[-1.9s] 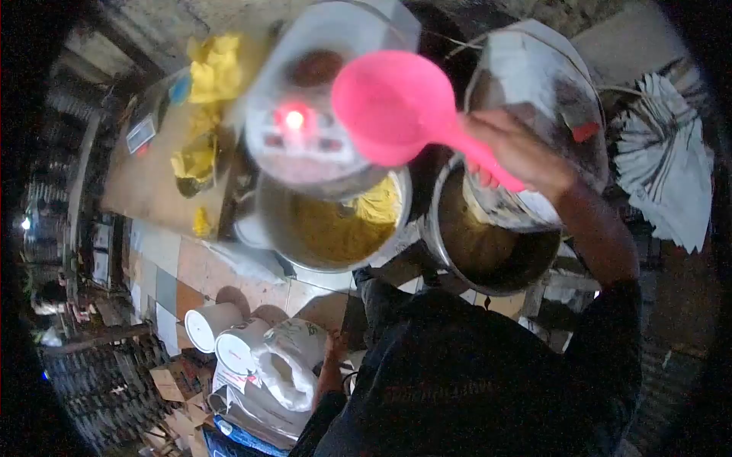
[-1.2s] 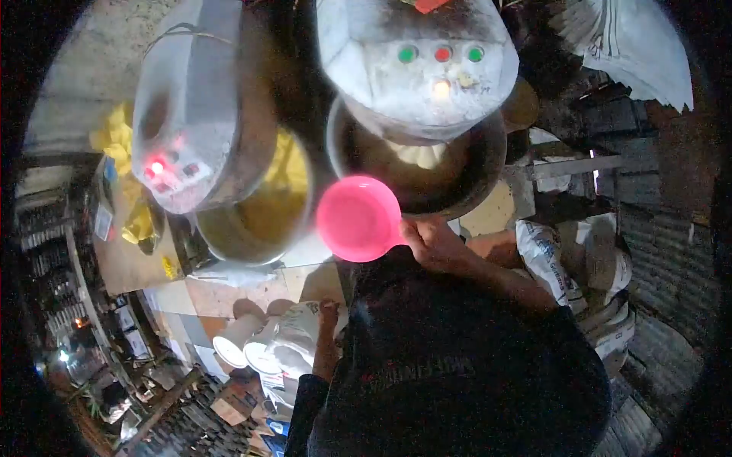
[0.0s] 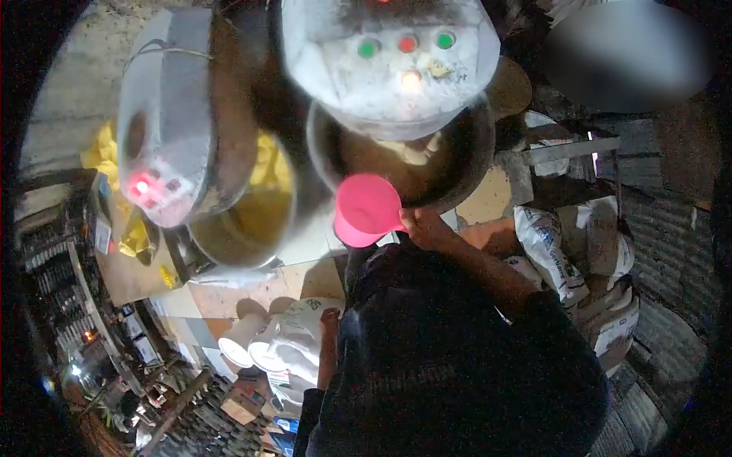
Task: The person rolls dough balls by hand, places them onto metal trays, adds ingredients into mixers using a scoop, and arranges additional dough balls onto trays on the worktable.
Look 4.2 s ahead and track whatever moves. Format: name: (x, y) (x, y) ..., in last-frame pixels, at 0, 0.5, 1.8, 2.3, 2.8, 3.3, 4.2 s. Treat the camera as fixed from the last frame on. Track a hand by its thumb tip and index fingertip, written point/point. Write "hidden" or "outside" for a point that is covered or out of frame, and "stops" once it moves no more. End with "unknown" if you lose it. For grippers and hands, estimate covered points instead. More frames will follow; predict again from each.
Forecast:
pink plastic scoop: (368, 209) (364, 210) (360, 210) (358, 211) (358, 212) (355, 216) (148, 258)
left hand: (337, 308)/(336, 308) (336, 311)/(337, 310) (340, 310)/(338, 307) (338, 306)/(340, 307) (339, 305)/(342, 305) (340, 306)/(342, 307) (334, 327)/(339, 327)
right hand: (402, 227)/(400, 211) (398, 221)/(395, 214) (398, 217)/(397, 212) (394, 220)/(391, 210) (395, 223)/(393, 211) (394, 222)/(390, 211) (229, 173)/(264, 167)

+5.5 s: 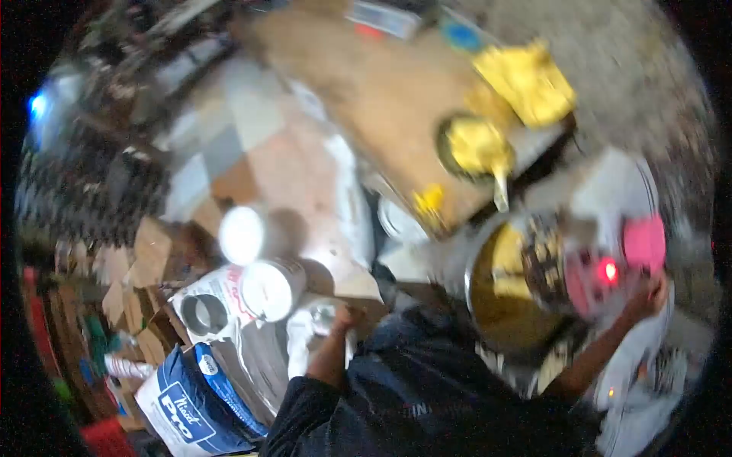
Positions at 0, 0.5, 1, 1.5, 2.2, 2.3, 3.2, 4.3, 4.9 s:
pink plastic scoop: (644, 243) (616, 129) hidden hidden hidden hidden hidden hidden hidden
left hand: (358, 312)/(355, 307) (279, 257)/(278, 260) (207, 233)/(205, 236) unknown
right hand: (657, 274)/(659, 270) (380, 38)/(389, 47) (306, 159)/(310, 156) unknown

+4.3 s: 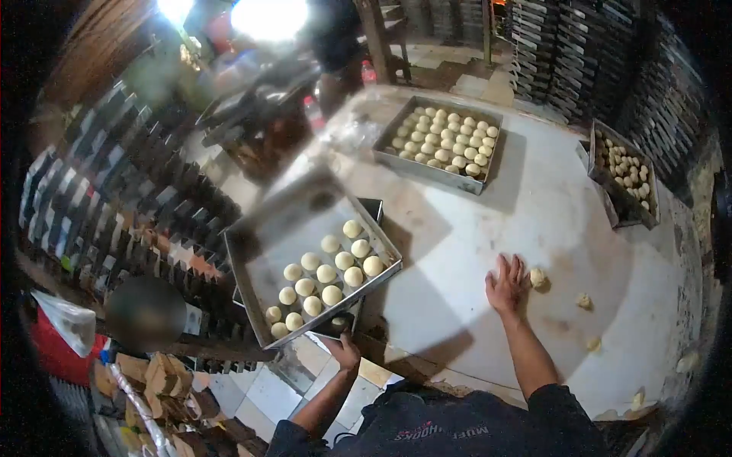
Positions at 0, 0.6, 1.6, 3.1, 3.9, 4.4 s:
left hand: (345, 333)/(317, 326) (347, 330)/(321, 328) (261, 327)/(255, 319) unknown
right hand: (493, 275)/(505, 257) (497, 280)/(500, 270) (392, 157)/(394, 156) (364, 136)/(370, 129) (380, 190)/(386, 185) (371, 203)/(374, 191)

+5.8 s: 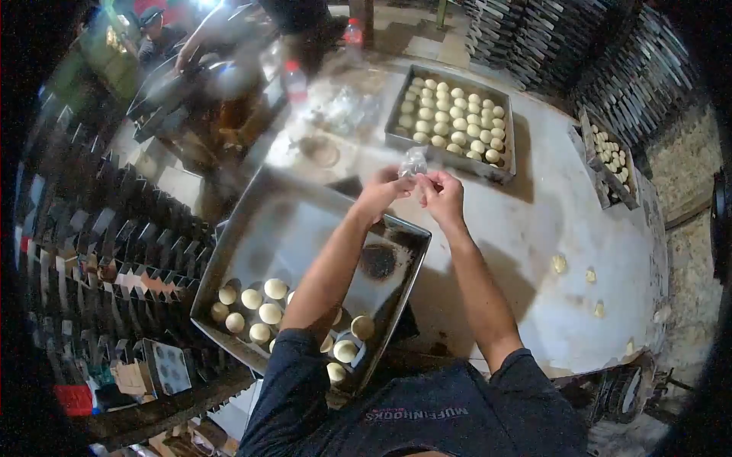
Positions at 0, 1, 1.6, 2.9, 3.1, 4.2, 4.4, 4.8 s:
small clear plastic wrapper: (413, 166) (413, 168) (398, 179) (396, 132) (286, 74) hidden hidden hidden
small dark stick-shaped item: hidden (427, 182) (417, 176) (457, 215) (463, 210) hidden hidden hidden
left hand: (411, 175)/(411, 170) (413, 179)/(398, 181) (395, 183)/(389, 184) (381, 128)/(383, 135) (285, 78)/(297, 80) (245, 317)/(232, 314) (238, 319)/(232, 322) (232, 320)/(229, 325)
right hand: (418, 179)/(418, 180) (435, 170)/(427, 170) (404, 179)/(400, 177) (460, 198)/(459, 201) (467, 191)/(467, 200) (246, 208)/(262, 189) (143, 70)/(186, 24) (268, 200)/(267, 198)

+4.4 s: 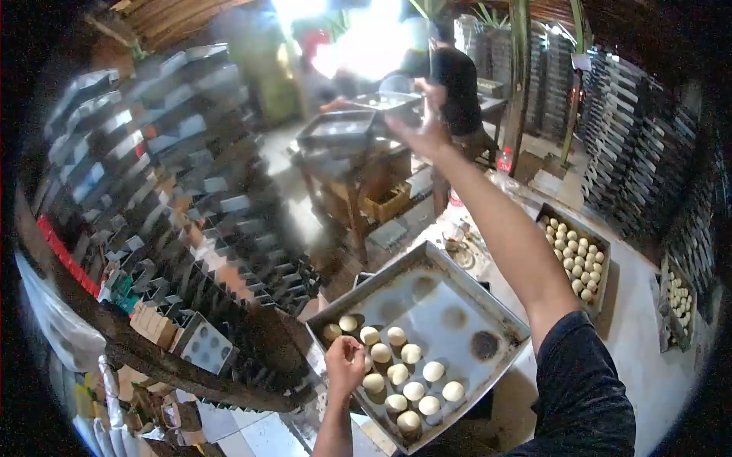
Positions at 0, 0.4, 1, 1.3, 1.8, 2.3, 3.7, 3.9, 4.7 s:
small dark stick-shaped item: hidden hidden hidden (585, 388) (622, 444) hidden hidden hidden hidden
left hand: (363, 347)/(355, 347) (358, 345)/(352, 348) (327, 359)/(327, 363) (339, 428)/(337, 431) outside outside outside outside outside
right hand: (393, 127)/(424, 110) (445, 270)/(441, 270) (521, 366)/(524, 351) (594, 389)/(591, 379) (622, 449)/(622, 443) unknown

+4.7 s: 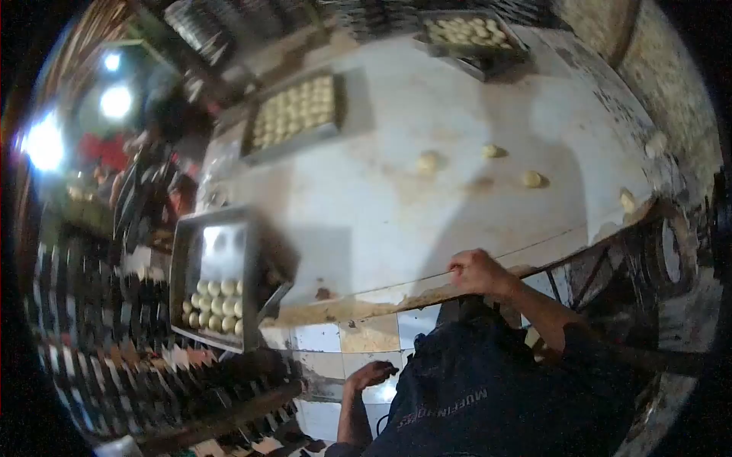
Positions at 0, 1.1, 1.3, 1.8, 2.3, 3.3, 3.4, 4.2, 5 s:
pale dough piece: (627, 201) (615, 196) (533, 198) (365, 333) (451, 188) hidden hidden hidden hidden
left hand: (393, 370)/(396, 374) (461, 205)/(458, 200) (459, 234)/(451, 221) (370, 345)/(353, 331) (319, 275)/(314, 265) (407, 261)/(401, 252) (390, 244)/(383, 235) (404, 239)/(399, 231) (394, 232)/(388, 223)
right hand: (454, 275)/(455, 268) (618, 183)/(624, 186) (548, 187)/(546, 185) (369, 333)/(369, 312) (465, 180)/(469, 167) (480, 236)/(480, 232) (473, 210)/(473, 206) (459, 221)/(458, 217) (459, 205)/(457, 201)

